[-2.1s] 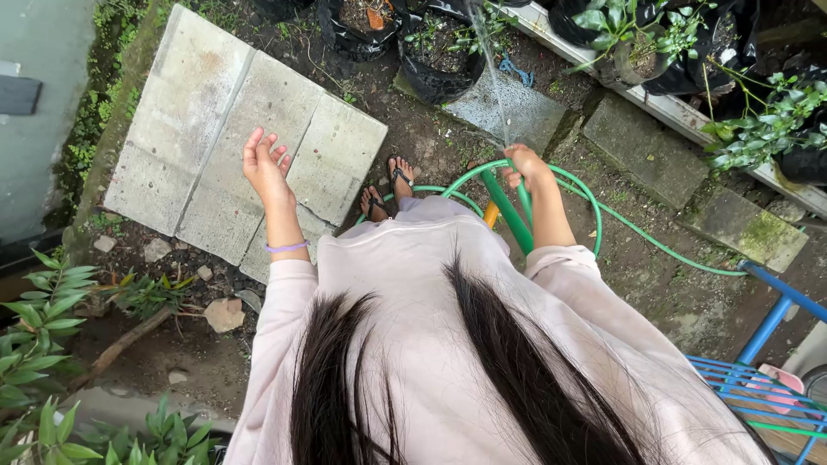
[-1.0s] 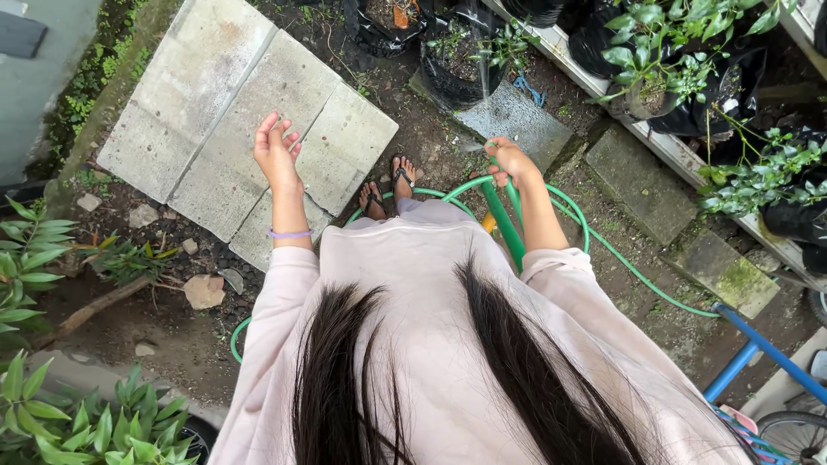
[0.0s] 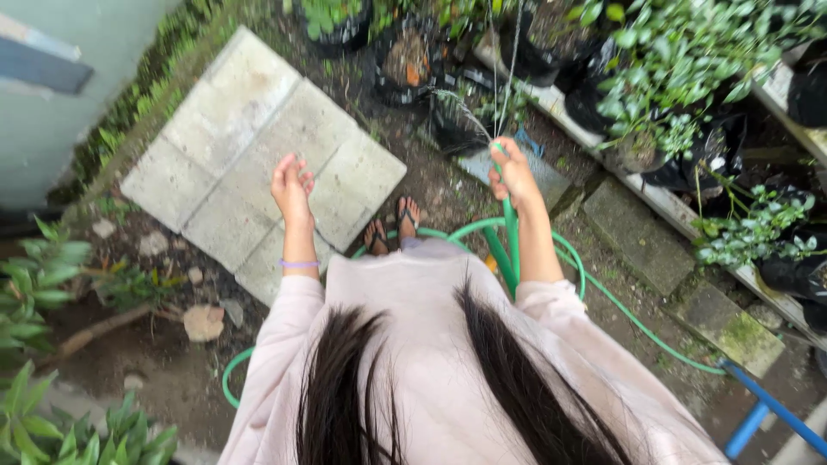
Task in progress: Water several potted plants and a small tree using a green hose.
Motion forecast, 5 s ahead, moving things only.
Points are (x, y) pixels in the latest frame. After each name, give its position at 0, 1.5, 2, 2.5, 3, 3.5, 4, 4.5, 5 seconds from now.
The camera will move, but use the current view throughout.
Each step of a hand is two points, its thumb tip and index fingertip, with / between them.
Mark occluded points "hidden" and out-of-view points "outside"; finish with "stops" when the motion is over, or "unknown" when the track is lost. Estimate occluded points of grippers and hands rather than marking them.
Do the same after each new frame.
green garden hose: (510, 220) (534, 221) (529, 217) (507, 208) (486, 219) stops
left hand: (291, 164)/(292, 154) (325, 115)/(329, 104) (343, 127)/(345, 116) (325, 132)/(329, 123) (437, 117)/(446, 104) (478, 173)/(484, 172) (488, 212)/(484, 216) stops
right hand: (493, 148)/(490, 144) (536, 125)/(530, 116) (522, 110)/(515, 103) (477, 116)/(470, 114) (464, 118)/(459, 115) (492, 106)/(488, 100) (494, 106)/(492, 105) (484, 108)/(481, 107) (483, 106)/(482, 106)

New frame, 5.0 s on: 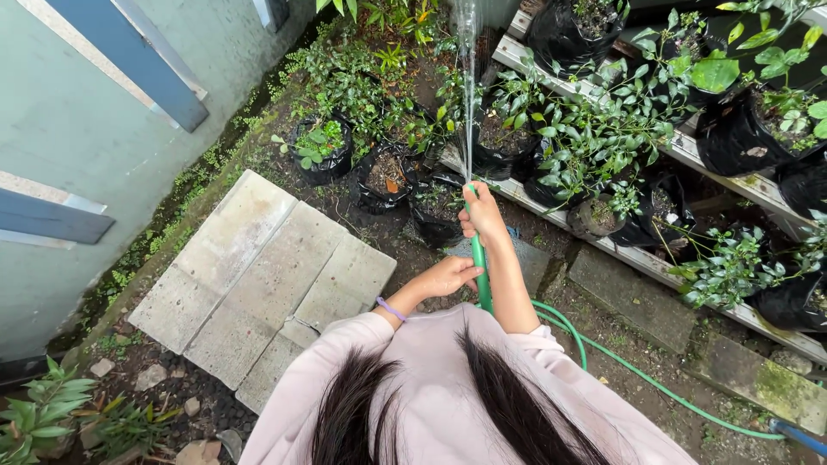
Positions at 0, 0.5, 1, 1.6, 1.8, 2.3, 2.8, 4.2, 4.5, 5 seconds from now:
right hand: (465, 185)/(464, 186) (452, 195)/(461, 181) (460, 197)/(469, 177) (457, 200)/(462, 182) (456, 201)/(459, 183) (454, 201)/(458, 183) (455, 200)/(461, 183) (455, 208)/(456, 190) stops

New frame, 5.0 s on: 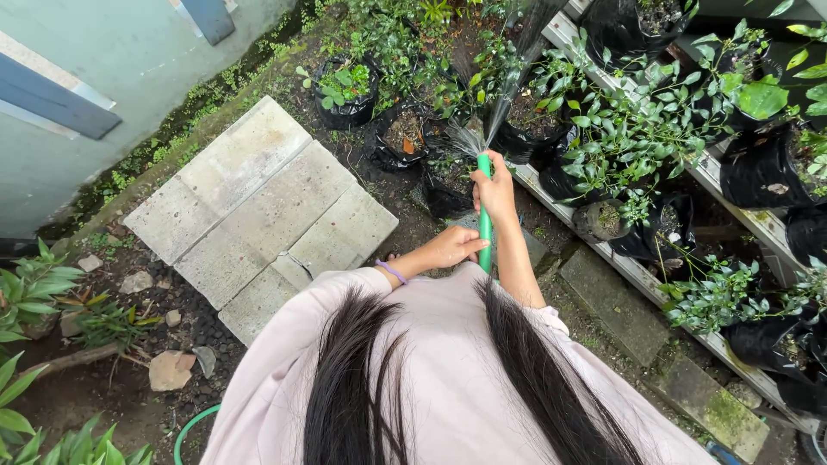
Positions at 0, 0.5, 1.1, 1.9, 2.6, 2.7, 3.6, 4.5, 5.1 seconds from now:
green garden hose: (486, 240) (483, 240) (482, 239) (482, 239) (482, 238) (481, 238) (480, 238) (482, 225) (477, 222)
left hand: (487, 242)/(477, 253) (486, 241)/(476, 252) (485, 240)/(476, 252) (484, 239)/(476, 250) (485, 240)/(477, 251) (485, 240)/(478, 251) (483, 241)/(475, 251) (483, 225)/(480, 231) (476, 219)/(471, 226)
right hand: (473, 173)/(478, 154) (468, 172)/(475, 153) (468, 170)/(474, 152) (462, 171)/(467, 152) (463, 172)/(467, 153) (463, 172)/(466, 153) (465, 171)/(470, 151) (463, 147)/(470, 129) (477, 127)/(468, 123)

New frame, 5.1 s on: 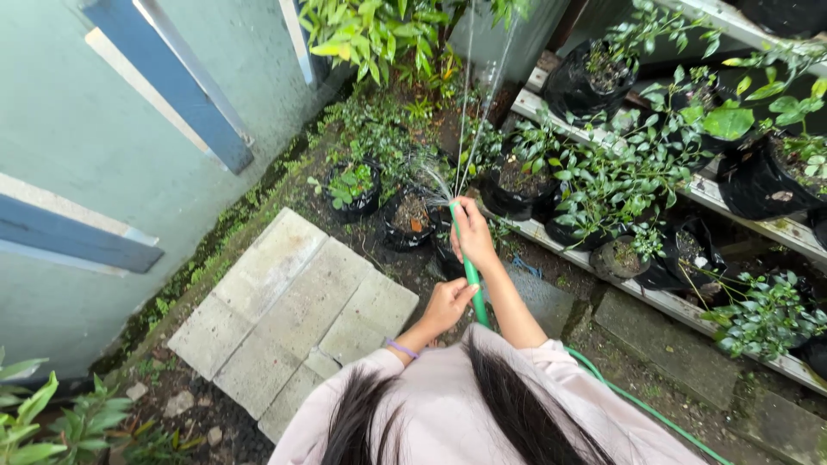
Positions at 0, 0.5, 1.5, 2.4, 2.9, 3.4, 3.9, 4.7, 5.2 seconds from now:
green garden hose: (476, 289) (475, 288) (472, 284) (471, 291) (469, 290) (464, 284) (460, 282) stops
left hand: (476, 287)/(473, 294) (475, 286)/(475, 291) (471, 279)/(473, 289) (466, 277)/(471, 290) (465, 278)/(470, 292) (465, 277)/(467, 291) (461, 276)/(463, 291) stops
right hand: (456, 206)/(449, 204) (453, 206)/(446, 204) (444, 207)/(440, 209) (436, 229)/(436, 229) (431, 227)/(431, 226) (429, 228)/(431, 211) (421, 232)/(420, 211) stops

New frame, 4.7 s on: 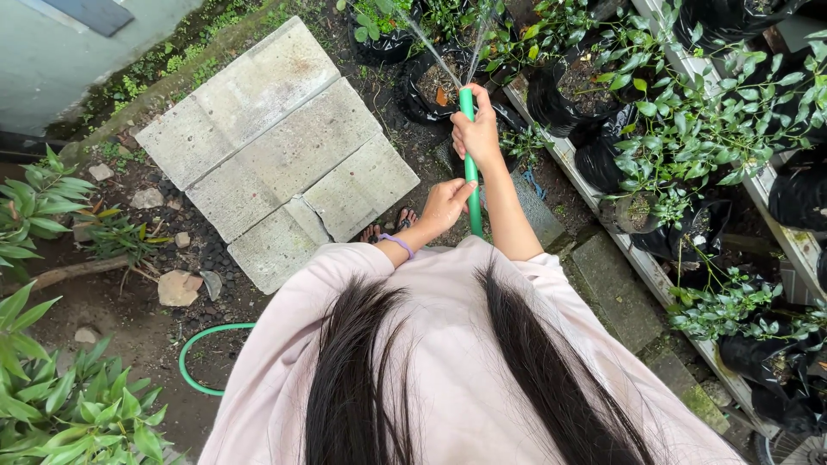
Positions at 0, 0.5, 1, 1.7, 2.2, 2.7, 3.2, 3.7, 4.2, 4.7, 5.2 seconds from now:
green garden hose: (473, 190) (474, 190) (475, 190) (475, 189) (475, 191) (476, 191) (475, 191) (476, 192) (477, 193) (489, 201) (503, 211)
left hand: (475, 183)/(473, 198) (477, 184)/(474, 200) (478, 183)/(475, 198) (478, 184)/(475, 199) (478, 184)/(475, 200) (479, 185)/(476, 200) (478, 184)/(479, 199) (479, 186)/(477, 201) (479, 187)/(478, 202) (493, 195)/(489, 211) (506, 205)/(502, 219)
right hand: (452, 115)/(460, 88) (451, 118)/(459, 90) (458, 116)/(468, 87) (451, 117)/(459, 88) (452, 118)/(461, 89) (453, 118)/(461, 90) (457, 117)/(466, 88) (452, 120)/(459, 93) (451, 122)/(459, 94) (476, 131)/(486, 105) (493, 142)/(505, 117)

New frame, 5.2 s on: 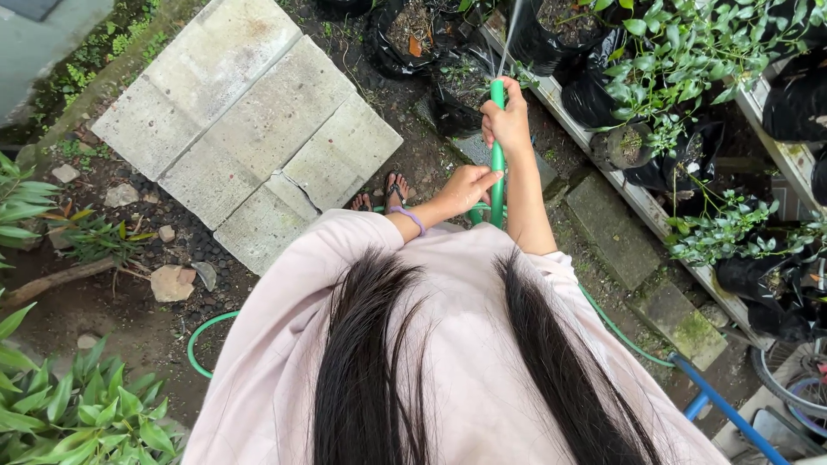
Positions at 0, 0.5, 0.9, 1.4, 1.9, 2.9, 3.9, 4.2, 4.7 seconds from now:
green garden hose: (498, 180) (494, 180) (494, 180) (491, 180) (493, 181) (554, 222) (555, 242) (546, 239) (529, 251)
left hand: (500, 173)/(497, 188) (497, 172)/(494, 188) (498, 173)/(498, 186) (495, 173)/(493, 188) (496, 177)/(492, 191) (472, 164)/(480, 161) (460, 151)/(469, 150) stops
right hand: (482, 107)/(493, 79) (492, 101)/(508, 76) (489, 102)/(503, 78) (497, 102)/(512, 81) (510, 105)/(527, 88) (623, 144)/(649, 134) (646, 185)/(673, 185) (641, 204)/(657, 210) (624, 233)/(634, 238)

